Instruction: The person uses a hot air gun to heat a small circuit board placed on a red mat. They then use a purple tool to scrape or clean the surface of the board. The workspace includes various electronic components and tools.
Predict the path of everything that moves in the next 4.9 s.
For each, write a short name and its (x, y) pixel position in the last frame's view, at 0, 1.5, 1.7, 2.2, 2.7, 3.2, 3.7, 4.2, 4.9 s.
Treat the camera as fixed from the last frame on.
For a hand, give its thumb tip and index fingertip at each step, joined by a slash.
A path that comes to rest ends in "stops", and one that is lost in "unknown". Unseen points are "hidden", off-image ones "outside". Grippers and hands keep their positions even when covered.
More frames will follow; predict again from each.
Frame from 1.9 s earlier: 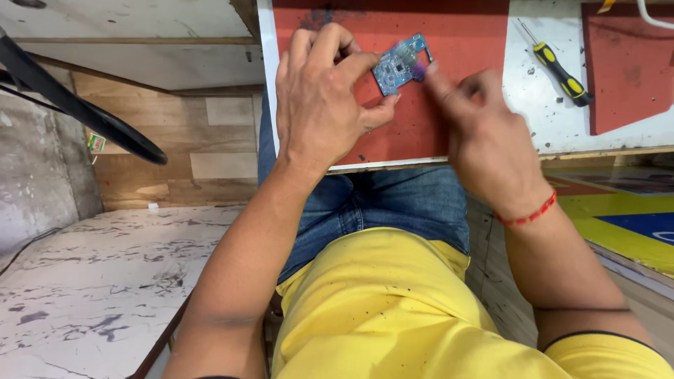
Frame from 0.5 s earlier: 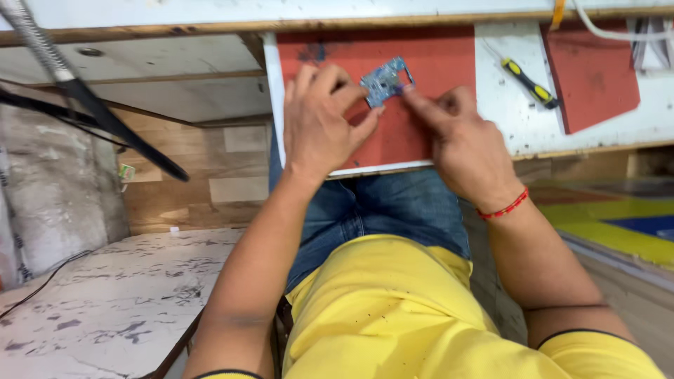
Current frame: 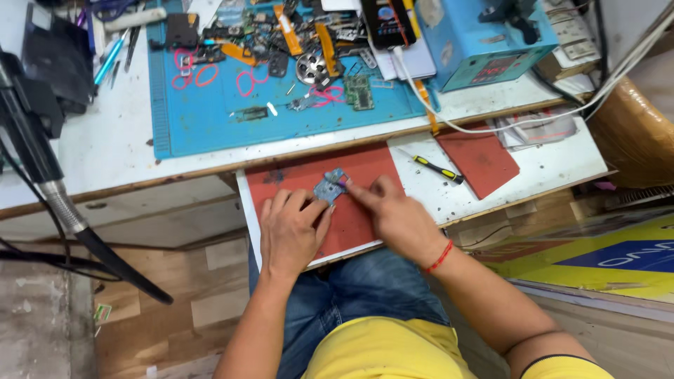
purple cleaning brush: (340, 180) (331, 186) (328, 178) (330, 190) (323, 175) (330, 185) (316, 194) (327, 209) (323, 200)
left hand: (333, 204)/(327, 200) (331, 216)/(322, 202) (361, 239)/(352, 221) (430, 317)/(423, 270) (436, 334)/(426, 275) (338, 240)/(324, 217) (337, 239)/(319, 218) (324, 238)/(311, 221) (325, 213)/(304, 192)
right hand: (375, 211)/(348, 184) (364, 210)/(339, 189) (360, 205)/(339, 179) (362, 208)/(338, 189) (355, 199)/(336, 184) (365, 223)/(340, 202) (353, 229)/(330, 206) (361, 233)/(334, 211) (362, 223)/(334, 199)

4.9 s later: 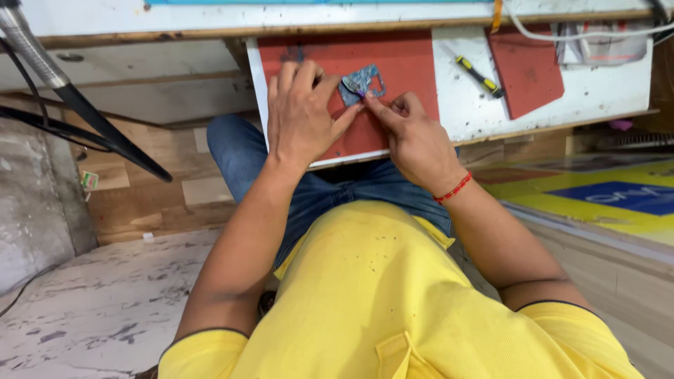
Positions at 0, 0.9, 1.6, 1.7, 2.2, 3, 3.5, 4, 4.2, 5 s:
small blue circuit board: (361, 84) (353, 75) (339, 84) (337, 85) (332, 83) (349, 79) stops
purple cleaning brush: (359, 91) (365, 64) (340, 103) (340, 103) (336, 108) (360, 75) (361, 86) (358, 79) (358, 83) (359, 95)
left hand: (363, 103)/(343, 75) (352, 105)/(332, 73) (334, 111)/(316, 80) (334, 113)/(317, 88) (331, 109)/(312, 87) (352, 107)/(323, 79) (352, 106)/(324, 64) (349, 112)/(321, 70) (347, 111)/(325, 80) (346, 108)/(341, 97)
right hand: (398, 122)/(373, 90) (396, 113)/(370, 80) (388, 126)/(357, 103) (384, 126)/(355, 103) (375, 131)/(348, 108) (396, 116)/(374, 86) (392, 122)/(365, 89) (392, 123)/(366, 91) (396, 122)/(368, 94) (405, 114)/(374, 83)

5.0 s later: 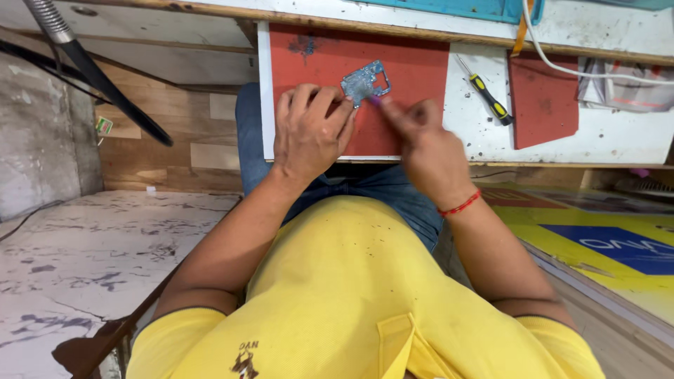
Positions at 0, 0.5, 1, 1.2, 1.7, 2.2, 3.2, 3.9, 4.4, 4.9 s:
purple cleaning brush: (372, 99) (372, 99) (373, 80) (376, 78) (378, 76) (373, 97) (369, 86) (374, 94) (383, 83) (368, 88)
left hand: (356, 110)/(352, 99) (358, 118)/(343, 83) (360, 113)/(343, 73) (360, 114)/(342, 69) (360, 113)/(343, 68) (360, 108)/(344, 65) (363, 110)/(350, 65) (358, 116)/(343, 70) (362, 111)/(349, 78) (359, 111)/(347, 77)
right hand: (413, 125)/(388, 90) (401, 133)/(381, 100) (404, 131)/(379, 95) (401, 128)/(380, 95) (408, 130)/(388, 93) (407, 131)/(384, 95) (399, 130)/(377, 92) (403, 132)/(377, 94) (412, 133)/(388, 97) (401, 137)/(376, 102)

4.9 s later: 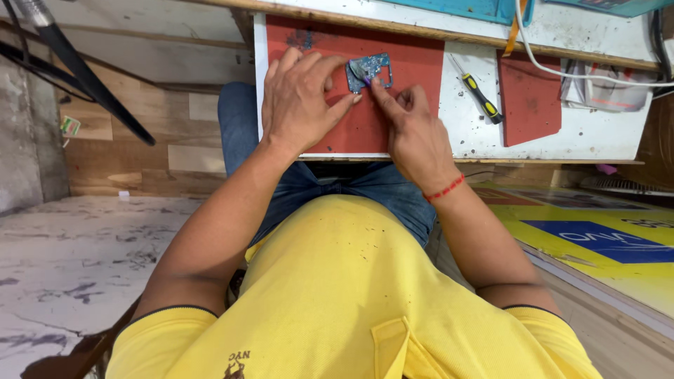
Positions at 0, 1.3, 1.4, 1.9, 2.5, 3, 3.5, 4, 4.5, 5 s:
small blue circuit board: (369, 73) (373, 74) (373, 73) (379, 74) (368, 69) (360, 81) (368, 89) stops
purple cleaning brush: (366, 78) (381, 79) (384, 73) (374, 79) (371, 81) (375, 81) (379, 83) (377, 68) (379, 77) (374, 80)
left hand: (358, 101)/(346, 66) (366, 102)/(359, 67) (366, 101)/(357, 69) (366, 101)/(348, 69) (358, 101)/(341, 65) (349, 106)/(339, 79) (364, 109)/(350, 84) stops
right hand: (400, 128)/(375, 92) (409, 119)/(391, 82) (407, 122)/(389, 84) (401, 119)/(382, 82) (395, 123)/(378, 85) (398, 123)/(377, 84) (403, 128)/(382, 90) (401, 125)/(382, 85) (404, 128)/(385, 90) (397, 123)/(378, 86)

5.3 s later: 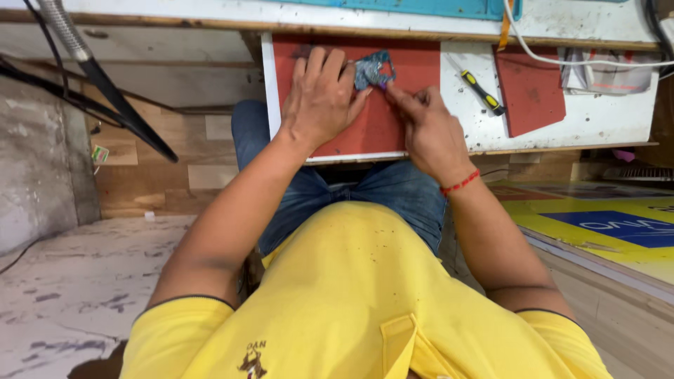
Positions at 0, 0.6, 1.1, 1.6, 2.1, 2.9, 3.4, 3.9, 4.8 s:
small blue circuit board: (372, 71) (372, 85) (373, 67) (375, 69) (376, 70) (374, 68) (371, 71) (368, 78) (378, 78)
purple cleaning brush: (381, 81) (389, 87) (387, 76) (383, 71) (370, 82) (371, 64) (386, 77) (377, 73) (378, 89)
left hand: (363, 99)/(350, 74) (364, 106)/(350, 82) (368, 95)/(352, 75) (366, 98)/(349, 81) (368, 96)/(349, 71) (371, 98)/(356, 66) (364, 98)/(351, 73) (361, 107)/(355, 91) (368, 111)/(363, 99)
right hand: (405, 121)/(386, 92) (417, 121)/(393, 89) (419, 109)/(394, 75) (418, 102)/(394, 68) (407, 108)/(382, 77) (408, 110)/(380, 72) (412, 115)/(388, 80) (407, 116)/(382, 83) (405, 119)/(380, 85)

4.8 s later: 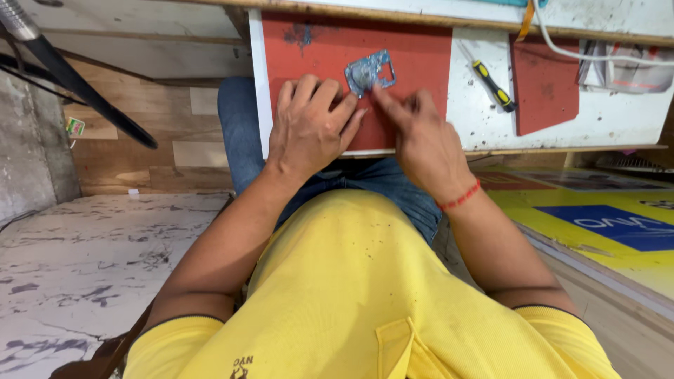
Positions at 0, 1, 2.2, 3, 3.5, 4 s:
small blue circuit board: (370, 73) (369, 88) (376, 73) (378, 74) (384, 69) (383, 68)
purple cleaning brush: (370, 84) (363, 91) (375, 69) (368, 92) (376, 77) (374, 75)
left hand: (359, 111)/(352, 97) (359, 126)/(352, 114) (361, 101)/(353, 67) (362, 104)/(350, 68) (366, 99)/(355, 73) (366, 100)/(360, 88)
right hand: (401, 117)/(372, 79) (396, 123)/(374, 89) (405, 112)/(383, 75) (412, 119)/(384, 83) (412, 115)/(390, 73) (407, 117)/(380, 79)

